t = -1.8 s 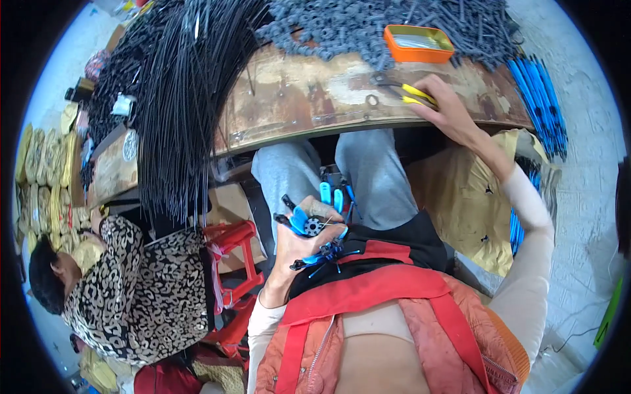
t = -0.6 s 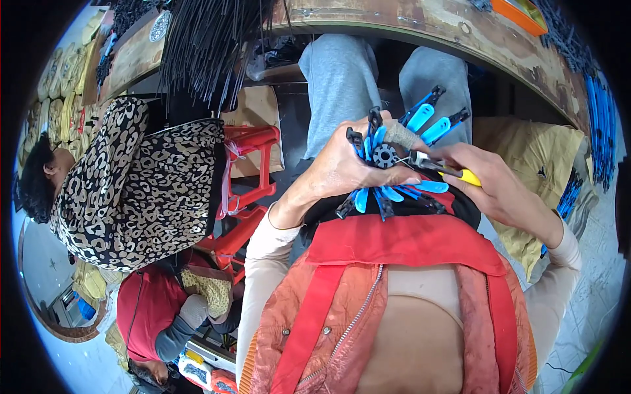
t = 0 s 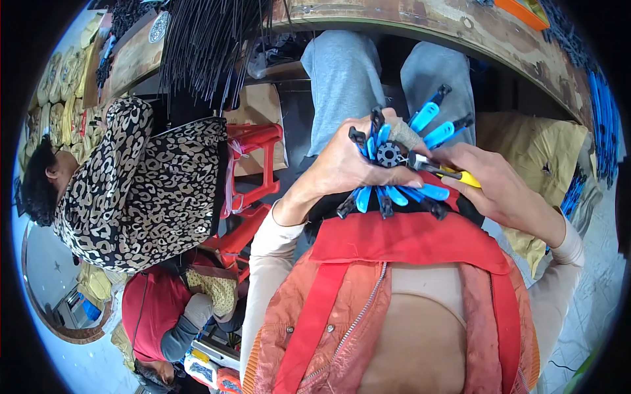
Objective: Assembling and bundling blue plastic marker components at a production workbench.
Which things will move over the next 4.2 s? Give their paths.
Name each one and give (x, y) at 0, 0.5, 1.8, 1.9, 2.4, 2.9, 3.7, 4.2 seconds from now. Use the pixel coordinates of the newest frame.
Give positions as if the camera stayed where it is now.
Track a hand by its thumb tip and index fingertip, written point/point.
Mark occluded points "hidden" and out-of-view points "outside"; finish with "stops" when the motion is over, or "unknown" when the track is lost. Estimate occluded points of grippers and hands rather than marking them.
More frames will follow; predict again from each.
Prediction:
yellow-handled pliers: (444, 171) (461, 169) (414, 118) (417, 100) (409, 56) (374, 23) outside hidden
blue rib assembly with gray hub: (392, 158) (402, 145) (357, 91) (348, 79) (311, 27) (276, 14) (281, 6) hidden
left hand: (417, 186)/(421, 154) (421, 173)/(430, 136) (391, 127)/(396, 92) (385, 123)/(392, 86) (377, 80)/(370, 50) (350, 59)/(340, 38) outside unknown
right hand: (451, 183)/(438, 157) (459, 210)/(454, 165) (423, 141)/(422, 139) (431, 135)/(430, 117) (434, 78)/(423, 62) (386, 44)/(421, 74) outside unknown

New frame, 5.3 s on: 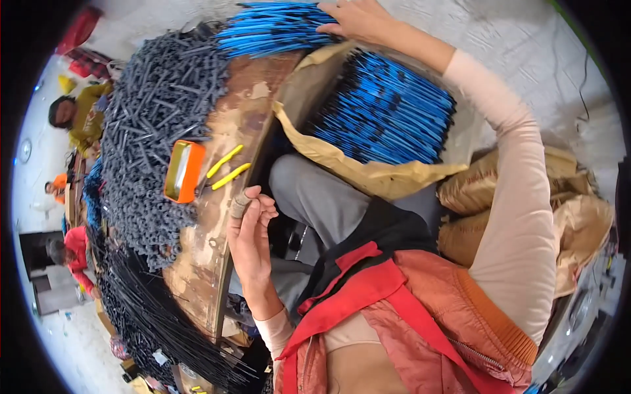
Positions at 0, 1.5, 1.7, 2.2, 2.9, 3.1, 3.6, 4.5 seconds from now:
bunch of blue ribs with black tips: hidden (424, 110) (406, 74) (376, 111) (335, 173) (331, 160) (329, 154) (338, 188)
left hand: (254, 203)/(257, 189) (375, 168)/(377, 157) (351, 149)/(344, 128) (345, 127)/(307, 86) (325, 141)/(330, 131) (315, 127)/(320, 117) (326, 113)/(320, 101) (349, 183)/(349, 175)
right hand: (326, 29)/(329, 8) (414, 102)/(412, 102) (414, 75)/(406, 70) (380, 107)/(365, 106) (398, 117)/(400, 113) (405, 100)/(404, 98) (369, 143)/(368, 140) (383, 126)/(384, 115)

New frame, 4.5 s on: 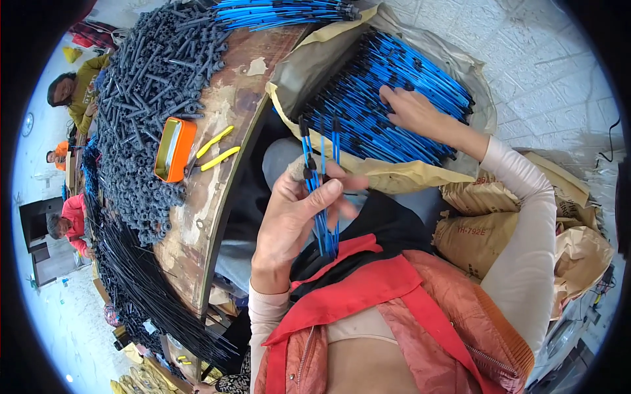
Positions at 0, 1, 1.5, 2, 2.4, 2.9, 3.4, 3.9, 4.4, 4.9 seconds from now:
bunch of blue ribs with black tips: (320, 189) (284, 147) (270, 148) (263, 155) (248, 160) (237, 148) (226, 234) (220, 175) (252, 133) (234, 253)
left hand: (333, 185)/(335, 175) (297, 123)/(278, 101) (270, 121)/(250, 106) (252, 136)/(236, 120) (217, 136)/(220, 122) (244, 110)/(225, 96) (207, 231)/(214, 206) (183, 154)/(184, 133) (239, 92)/(241, 68) (193, 244)/(191, 218)
right hand: (391, 114)/(392, 102) (335, 41)/(331, 38) (292, 60)/(258, 63) (274, 9)/(246, 16) outside (277, 94)/(255, 78) (356, 115)/(329, 87) (368, 61)/(344, 39) (318, 96)/(305, 106) (390, 111)/(390, 104)

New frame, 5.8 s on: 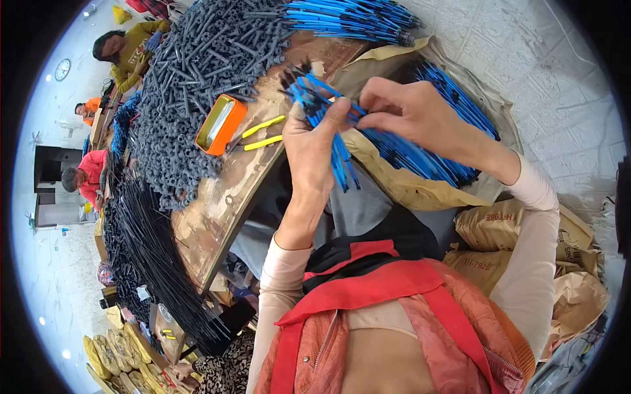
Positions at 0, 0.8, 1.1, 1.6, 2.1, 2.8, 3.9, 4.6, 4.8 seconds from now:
bunch of blue ribs with black tips: (323, 123) (327, 175) (329, 161) (329, 135) (293, 170) (273, 226) (226, 257) (230, 251) (234, 253)
left hand: (343, 104)/(332, 94) (330, 182)/(334, 161) (324, 133)/(333, 121) (337, 101)/(333, 91) (261, 155)/(266, 120) (241, 210)/(236, 195) (224, 252)/(219, 243) (221, 241)/(217, 233) (220, 244)/(219, 239)
right hand: (367, 127)/(369, 112) (413, 147)/(417, 139) (412, 155)/(418, 148) (434, 79)/(426, 77) (390, 113)/(392, 125) (433, 98)/(430, 107) (240, 241)/(229, 236) (247, 245)/(234, 233) (261, 250)/(249, 240)

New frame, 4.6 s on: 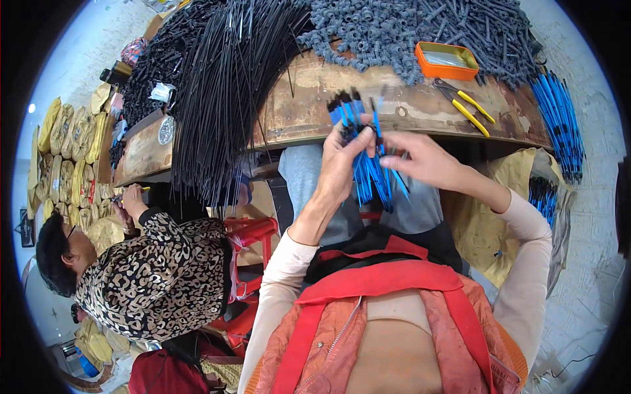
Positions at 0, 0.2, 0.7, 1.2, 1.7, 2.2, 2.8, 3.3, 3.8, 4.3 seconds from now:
bunch of blue ribs with black tips: (363, 150) (361, 155) (379, 133) (371, 145) (371, 145) (370, 155) (379, 152) (378, 190) (379, 192) (379, 195)
thin metal wire: hidden hidden hidden hidden hidden hidden (442, 55) (404, 155) (405, 160) (399, 159)
left hand: (373, 134)/(372, 122) (373, 137)/(371, 130) (393, 141)/(393, 116) (373, 130)/(390, 125) (388, 145)/(393, 135) (386, 150)/(391, 138) (391, 145)/(396, 131) (389, 177)/(396, 168) (390, 180)/(398, 171) (392, 182)/(400, 173)
right hand: (388, 164)/(378, 139) (385, 180)/(375, 158) (419, 154)/(408, 141) (396, 115)/(384, 101) (387, 124)/(383, 110) (415, 96)/(405, 85) (452, 59)/(452, 55) (424, 174)/(400, 149) (428, 180)/(400, 153) (429, 169)/(415, 156)

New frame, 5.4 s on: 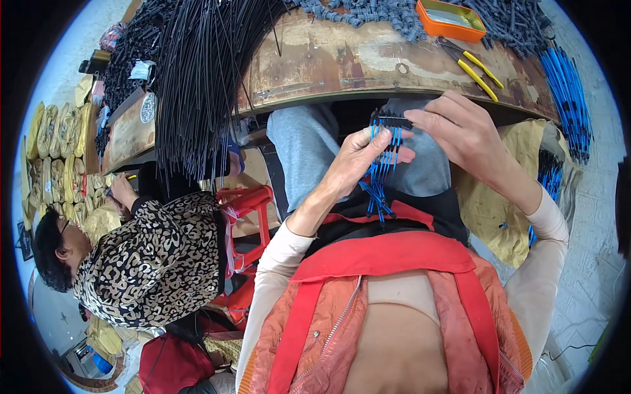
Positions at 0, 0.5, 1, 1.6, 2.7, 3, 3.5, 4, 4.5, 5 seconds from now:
bunch of blue ribs with black tips: (383, 158) (384, 154) (375, 117) (386, 136) (366, 100) stops
thin metal wire: (396, 118) (390, 115) (357, 85) (389, 114) (356, 78) (357, 77) (353, 75) stops
thin metal wire: hidden hidden hidden (442, 10) (400, 53) (404, 52) (399, 52) (399, 52) (389, 51) (385, 50)
left hand: (387, 129)/(407, 136) (398, 142)/(407, 133) (393, 111)/(398, 100) (401, 111)/(410, 101) (381, 95)/(389, 84) stops
right hand: (431, 130)/(415, 115) (418, 123)/(413, 109) (448, 24)/(448, 17) (453, 17)/(450, 15) (426, 71)/(395, 46) (430, 59)/(405, 44) (423, 59)/(405, 45) (422, 63)/(404, 47) (412, 59)/(396, 45) (411, 62)/(388, 46)

